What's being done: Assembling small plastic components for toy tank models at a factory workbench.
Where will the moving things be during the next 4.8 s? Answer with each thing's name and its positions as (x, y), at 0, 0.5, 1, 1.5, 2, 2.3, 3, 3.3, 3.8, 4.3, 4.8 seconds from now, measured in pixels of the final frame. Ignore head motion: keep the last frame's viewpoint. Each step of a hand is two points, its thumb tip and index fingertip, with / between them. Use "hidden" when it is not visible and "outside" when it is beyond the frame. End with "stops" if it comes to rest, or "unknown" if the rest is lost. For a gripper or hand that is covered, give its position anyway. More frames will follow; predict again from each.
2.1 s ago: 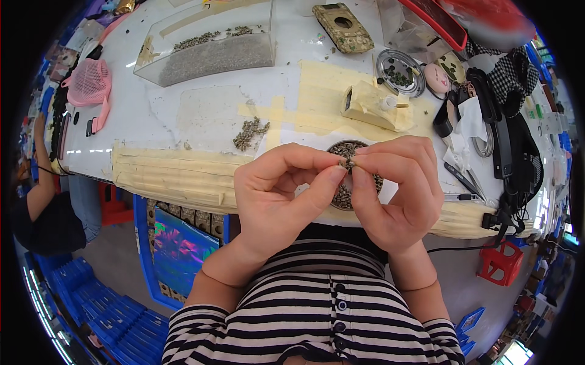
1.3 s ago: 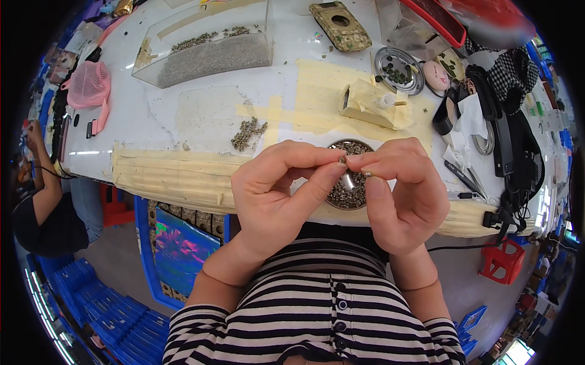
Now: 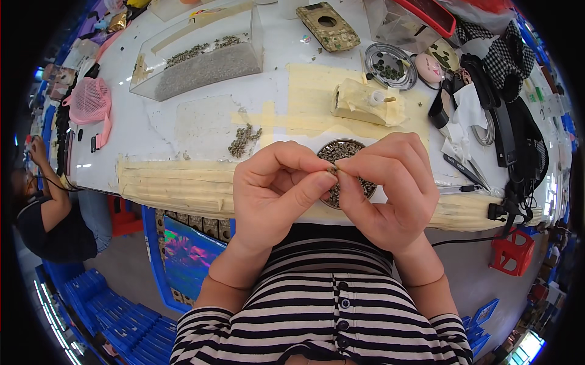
right hand: (344, 171)/(348, 165) (345, 173)/(347, 162) (346, 174)/(343, 157) (347, 180)/(340, 165) (344, 181)/(339, 168) (343, 182)/(338, 166) (343, 183)/(336, 167) (342, 181)/(337, 166) (343, 180)/(338, 165) stops

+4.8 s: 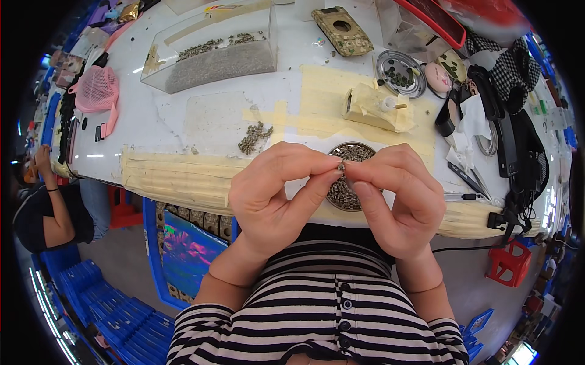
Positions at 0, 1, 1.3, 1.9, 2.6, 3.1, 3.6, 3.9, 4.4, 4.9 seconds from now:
small camouflage plastic tank part: (342, 167) (340, 164) (316, 175) hidden hidden hidden hidden hidden hidden hidden
left hand: (331, 174)/(331, 160) (330, 176)/(328, 159) (305, 177)/(305, 169) (254, 138)/(256, 130) (270, 143)/(269, 128) (261, 133)/(260, 123) (235, 118)/(224, 104) (307, 133)/(300, 99) (345, 162)/(337, 125) (352, 169)/(358, 152)
right hand: (357, 183)/(353, 165) (353, 182)/(350, 164) (372, 177)/(369, 161) (389, 180)/(387, 166) (390, 179)/(389, 166) (388, 183)/(388, 168) (386, 180)/(388, 167) (364, 184)/(368, 168) (366, 157)/(376, 153) (369, 159)/(379, 159)

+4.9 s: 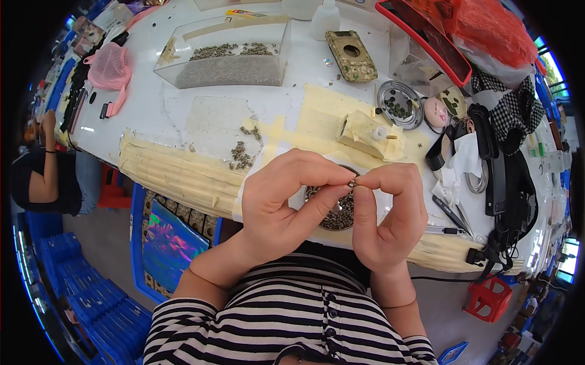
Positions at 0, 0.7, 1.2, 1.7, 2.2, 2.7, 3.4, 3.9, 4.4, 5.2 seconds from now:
left hand: (336, 190)/(344, 175) (338, 190)/(347, 180) (336, 190)/(348, 180) (335, 189)/(341, 174) (333, 184)/(342, 169) (330, 182)/(334, 167) (331, 192)/(341, 177) (330, 188)/(338, 174) (323, 207)/(333, 194) (239, 130)/(242, 122)
right hand: (354, 183)/(363, 185) (350, 186)/(361, 179) (350, 189)/(361, 182) (350, 186)/(359, 179) (348, 188)/(350, 176) (349, 190)/(349, 177) (351, 195)/(348, 186) (349, 192)/(349, 179) (364, 188)/(364, 180) (368, 189)/(366, 183)

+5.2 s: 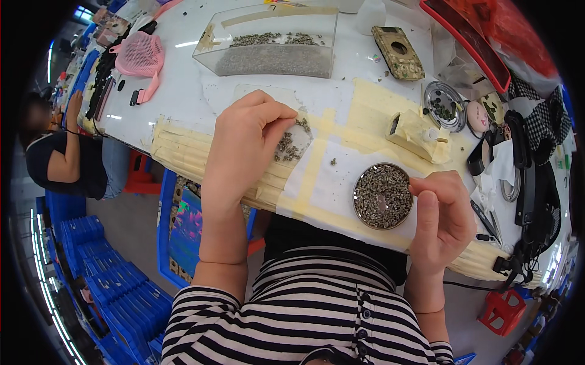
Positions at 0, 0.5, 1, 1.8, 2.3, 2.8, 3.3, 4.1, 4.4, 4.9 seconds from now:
small camouflage plastic tank part: hidden (319, 124) (397, 195) (397, 194) (390, 199) (398, 205) (396, 199) (393, 198) (392, 195) (389, 191)
left hand: (286, 121)/(289, 113) (310, 128)/(305, 126) (389, 202)/(396, 192) (390, 201)/(408, 174) (377, 200)/(387, 183) (390, 211)/(400, 192) (384, 204)/(397, 188) (373, 195)/(384, 189) (379, 198)/(390, 188) (378, 194)/(384, 182)
right hand: (417, 191)/(415, 185) (409, 198)/(409, 189) (397, 195)/(395, 194) (397, 195)/(399, 194) (388, 202)/(393, 194) (394, 205)/(391, 201) (396, 199)/(399, 198) (396, 195)/(399, 193) (395, 196)/(400, 193) (394, 202)/(401, 189)

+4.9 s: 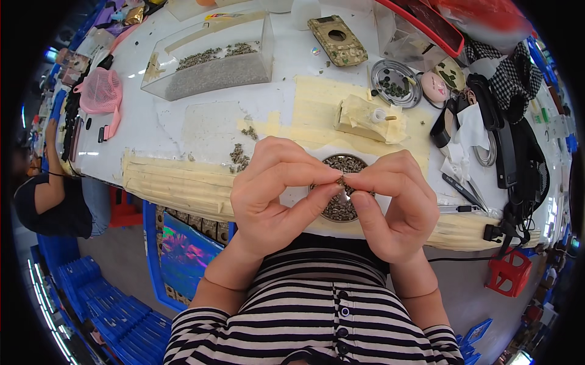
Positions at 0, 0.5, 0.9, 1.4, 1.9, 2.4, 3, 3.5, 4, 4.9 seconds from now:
small camouflage plastic tank part: (341, 182) (332, 172) (335, 172) (340, 176) (341, 180) (344, 182) (338, 180) (343, 184) (348, 187) (347, 185)
left hand: (332, 187)/(333, 174) (325, 179)/(320, 168) (325, 178)/(328, 164) (330, 179)/(329, 167) (333, 186)/(328, 176) (329, 189)/(330, 178) (328, 188)/(331, 178) (332, 193)/(335, 186) (333, 192)/(336, 178) (340, 194)/(344, 174)
right hand: (349, 192)/(351, 178) (343, 195)/(338, 169) (344, 192)/(341, 167) (345, 186)/(345, 166) (345, 183)/(348, 170) (344, 184)/(350, 173) (342, 187)/(341, 167) (347, 183)/(349, 172) (350, 186)/(353, 176) (348, 186)/(355, 178)

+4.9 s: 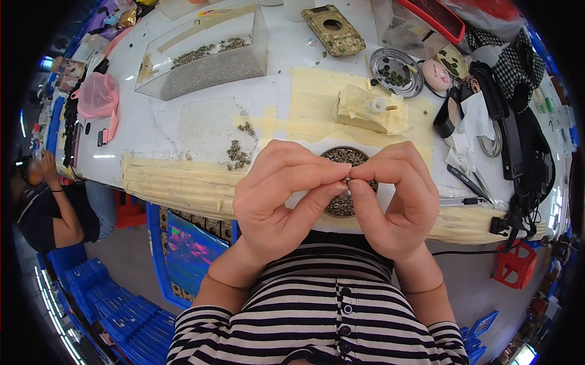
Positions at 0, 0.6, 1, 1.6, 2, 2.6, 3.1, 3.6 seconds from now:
small camouflage plastic tank part: (347, 180) (345, 174) (342, 176) (333, 164) (336, 152) (347, 170) (352, 172) (349, 165)
left hand: (340, 189)/(343, 168) (336, 187)/(334, 171) (331, 184)/(332, 169) (325, 167)/(325, 154) (326, 157)/(326, 145) (336, 172)/(344, 157) (339, 177)/(346, 160) (336, 170)/(343, 156)
right hand: (348, 181)/(355, 171) (346, 177)/(356, 171) (346, 178)/(354, 170) (383, 169)/(388, 146) (406, 118)/(412, 100) (349, 177)/(352, 167) (345, 183)/(348, 167) (407, 145)/(418, 133)

